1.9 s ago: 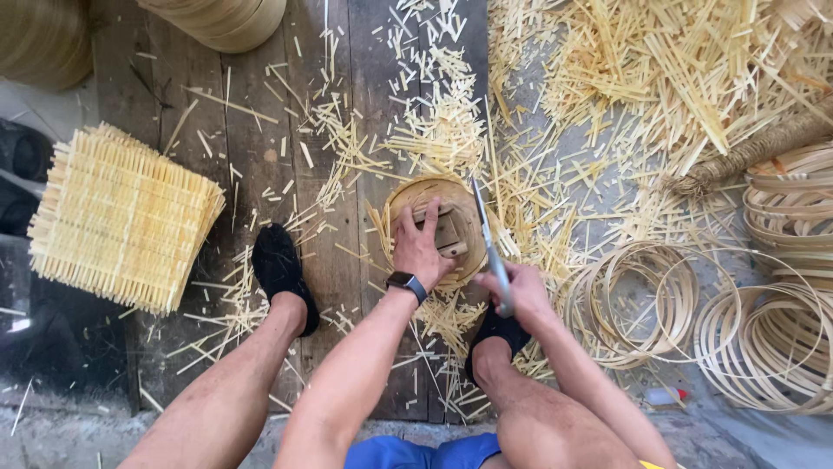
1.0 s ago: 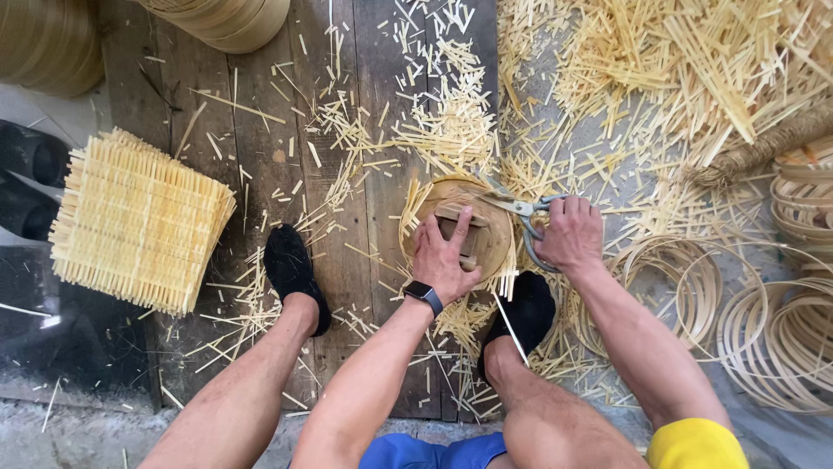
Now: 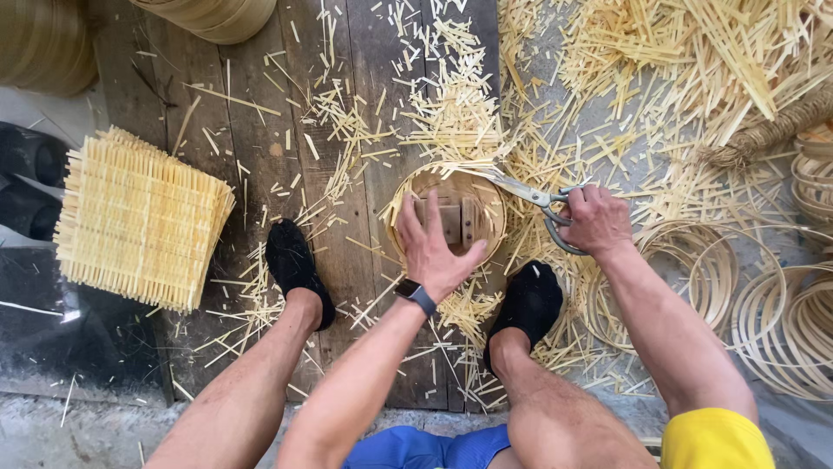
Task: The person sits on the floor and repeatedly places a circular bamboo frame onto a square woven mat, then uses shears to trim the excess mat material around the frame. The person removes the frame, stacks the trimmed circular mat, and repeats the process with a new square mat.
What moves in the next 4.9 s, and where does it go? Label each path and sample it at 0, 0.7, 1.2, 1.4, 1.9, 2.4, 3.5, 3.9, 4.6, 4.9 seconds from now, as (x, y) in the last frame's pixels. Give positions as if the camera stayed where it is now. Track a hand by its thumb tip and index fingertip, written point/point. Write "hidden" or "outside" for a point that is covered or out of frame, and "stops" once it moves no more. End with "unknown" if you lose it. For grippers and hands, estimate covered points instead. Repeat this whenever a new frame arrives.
large grey metal shears: (540, 199) (524, 195) (530, 198) (512, 192) (522, 200) (530, 203) (507, 195) (596, 164) (584, 172) (584, 172)
round wooden mold with block handle: (449, 221) (449, 223) (444, 222) (453, 225) (449, 229) (447, 231) (452, 241) (455, 240) (463, 245) (466, 244)
round woven bamboo tray: (448, 219) (449, 222) (443, 221) (451, 224) (449, 227) (446, 230) (450, 239) (455, 238) (464, 242) (466, 242)
left hand: (483, 248)/(441, 190) (464, 256)/(472, 216) (472, 242)/(422, 186) (481, 245)/(438, 187) (461, 264)/(465, 198) (481, 248)/(452, 193) (456, 278)/(491, 243) (440, 198)/(424, 185) (418, 214)/(412, 212) (423, 223)/(415, 221)
right hand: (558, 208)/(572, 201) (556, 197)/(571, 196) (547, 212)/(561, 195) (539, 214)/(562, 191) (548, 209)/(560, 200) (552, 205)/(564, 199) (531, 212)/(553, 194) (579, 207)/(619, 184) (514, 242)/(518, 239) (517, 239)/(516, 241)

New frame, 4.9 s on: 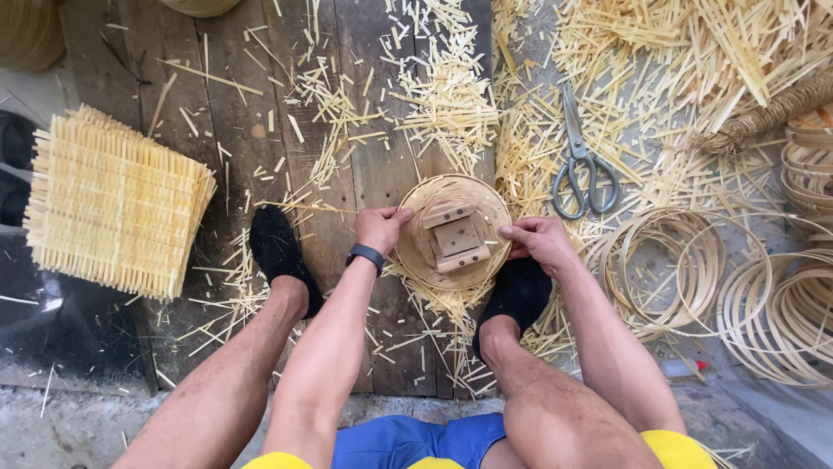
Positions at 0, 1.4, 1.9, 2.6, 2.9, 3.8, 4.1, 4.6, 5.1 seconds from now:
round wooden mold with block handle: (453, 233) (467, 208) (468, 230) (501, 228) (440, 202) (435, 191) (428, 190) stops
round woven bamboo tray: (453, 232) (459, 188) (420, 209) outside stops
woven bamboo mat: (116, 206) (116, 206) (116, 206) (116, 206) (116, 206) (138, 166) (153, 160) (81, 132) (146, 163)
woven bamboo mat: hidden hidden hidden hidden hidden hidden hidden (165, 199) (196, 147)
left hand: (408, 213)/(400, 211) (437, 213)/(433, 188) (368, 192)/(380, 184) (405, 180)/(411, 191) (391, 194)/(388, 184) (219, 194)/(224, 177) (152, 222)/(138, 235) (72, 190)/(75, 195) (70, 194)/(71, 197)
right hand: (504, 228)/(504, 229) (454, 245)/(462, 234) (476, 256)/(473, 231) (522, 251)/(509, 230) (488, 225)/(471, 219) (479, 228)/(464, 245) (476, 232)/(465, 245) (475, 233)/(468, 243) (476, 236)/(470, 240)

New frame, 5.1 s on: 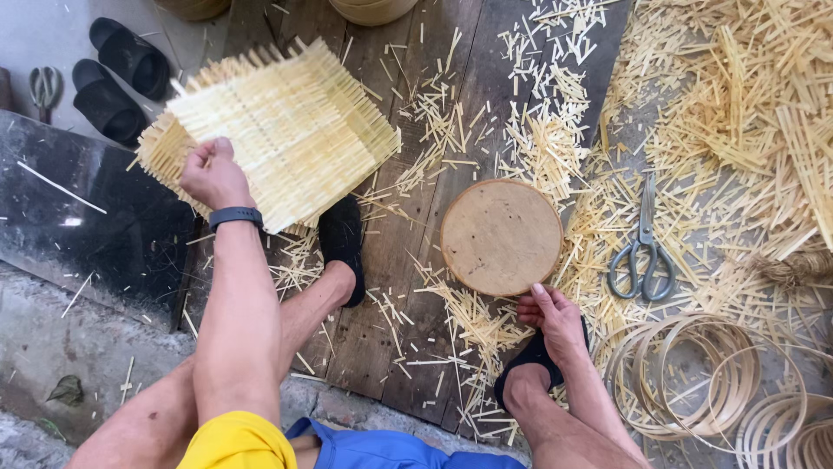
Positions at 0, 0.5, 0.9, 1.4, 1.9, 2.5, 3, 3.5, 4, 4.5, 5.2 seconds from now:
woven bamboo mat: (286, 135) (484, 226) (510, 240) (509, 232) (531, 232) stops
thin bamboo hoop: hidden hidden hidden hidden outside (797, 278) (623, 277) (590, 273) (560, 266) (536, 213) (517, 232)
left hand: (224, 140)/(223, 142) (422, 191)/(419, 192) (454, 230)/(431, 199) (449, 222)/(437, 207) (431, 201)/(402, 183) (654, 211)/(663, 175) (514, 167)/(537, 194) (477, 166)/(477, 208) (462, 189)/(486, 211) (450, 195)/(461, 205) (461, 219)/(460, 207)
right hand: (538, 289)/(528, 292) (576, 270)/(570, 252) (563, 261)/(575, 251) (557, 260)/(570, 251) (797, 368)/outside outside outside/(788, 250) (820, 214)/(787, 281) (703, 220)/(670, 245) (635, 224)/(629, 219) (582, 248)/(592, 237)

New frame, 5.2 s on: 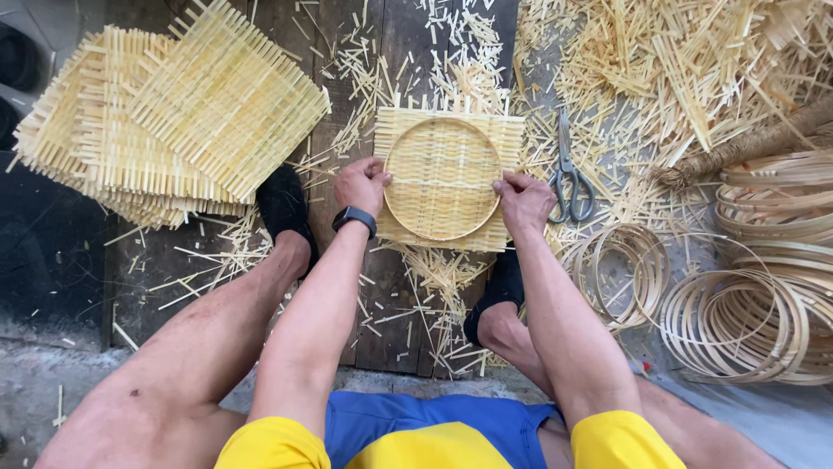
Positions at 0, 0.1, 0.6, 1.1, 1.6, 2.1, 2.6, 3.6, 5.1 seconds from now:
woven bamboo mat: (445, 179) (445, 179) (445, 179) (445, 179) (483, 182) (480, 170) (462, 177) (460, 181) (448, 192)
thin bamboo hoop: (442, 179) (449, 172) (457, 171) (457, 170) (486, 191) (480, 173) (465, 178) (463, 182) (450, 194)
left hand: (387, 175)/(383, 164) (390, 174)/(385, 164) (401, 167)/(394, 161) (403, 165)/(396, 159) (485, 124)/(484, 112) (490, 109)/(484, 107) (479, 110)/(465, 121) (417, 140)/(408, 155) (390, 205)/(393, 195)
right hand: (502, 184)/(508, 172) (504, 184)/(510, 174) (520, 170)/(526, 162) (523, 172)/(526, 166) (458, 247)/(464, 174) (496, 140)/(504, 116) (505, 114)/(501, 133) (436, 118)/(458, 127) (427, 217)/(442, 158)

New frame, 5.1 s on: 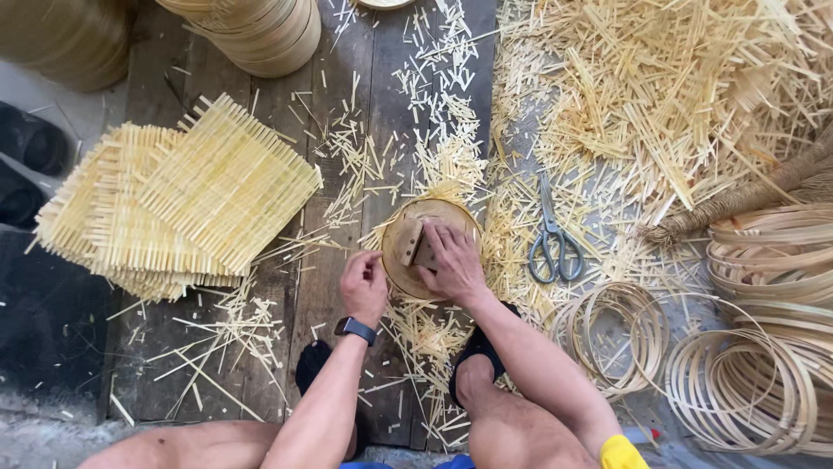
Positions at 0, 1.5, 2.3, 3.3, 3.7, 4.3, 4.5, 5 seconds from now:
large grey metal shears: (551, 228) (546, 263) (512, 252) (516, 255) (527, 268) (499, 246) (515, 259) (506, 252)
round wooden mold with block handle: (431, 248) (435, 247) (439, 255) (433, 253) (434, 256) (436, 268) (430, 261) (435, 258)
woven bamboo mat: (431, 245) (436, 247) (441, 254) (432, 253) (433, 256) (435, 266) (428, 260) (434, 257)
thin bamboo hoop: (431, 248) (435, 247) (439, 255) (433, 253) (433, 256) (436, 268) (430, 261) (435, 258)
left hand: (375, 260)/(377, 251) (454, 274)/(419, 217) (446, 287)/(434, 221) (453, 283)/(419, 212) (458, 281)/(423, 216) (437, 303)/(450, 232) (461, 290)/(420, 218) (449, 296)/(440, 222)
right hand: (411, 269)/(422, 216) (530, 295)/(546, 288) (528, 270)/(540, 266) (518, 265)/(539, 258) (523, 280)/(549, 268) (519, 274)/(535, 253) (523, 259)/(533, 253) (513, 264)/(536, 252)

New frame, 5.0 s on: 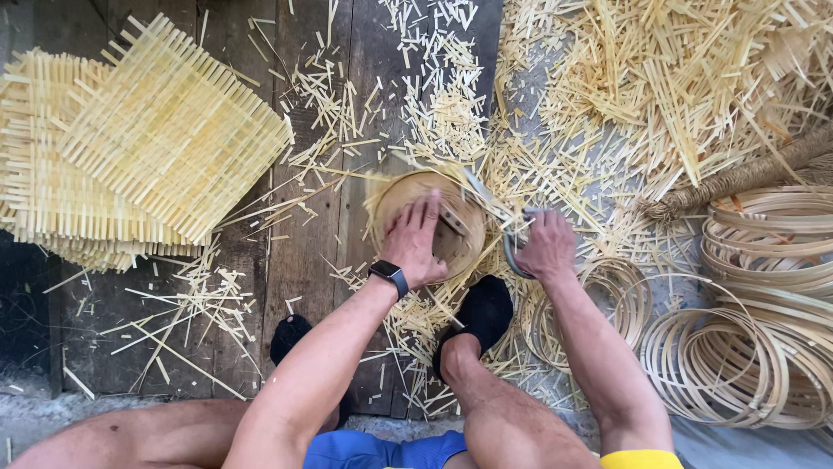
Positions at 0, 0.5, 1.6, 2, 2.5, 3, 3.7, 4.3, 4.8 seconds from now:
large grey metal shears: (505, 219) (493, 213) (501, 221) (522, 213) (555, 202) stops
round wooden mold with block handle: (428, 227) (430, 237) (419, 236) (418, 234) (429, 244) (426, 243) (426, 226) (426, 218) (449, 223)
woven bamboo mat: (427, 224) (429, 233) (419, 235) (418, 233) (429, 243) (426, 242) (426, 226) (420, 209) (444, 202)
thin bamboo hoop: (428, 227) (430, 237) (419, 236) (418, 234) (429, 243) (426, 242) (426, 226) (420, 211) (444, 202)
left hand: (442, 267)/(437, 186) (414, 278)/(461, 208) (417, 278)/(441, 206) (414, 276)/(443, 213) (444, 192)/(439, 188) (398, 178)/(393, 175) (384, 247)/(390, 246) (391, 242)/(390, 228) (427, 212)/(422, 190)
right hand: (511, 232)/(538, 221) (511, 236)/(534, 219) (508, 234)/(531, 219) (518, 222)/(537, 226) (474, 235)/(476, 231) (474, 242)/(482, 238) (471, 258)/(467, 264) (452, 256)/(483, 213) (444, 239)/(443, 213)

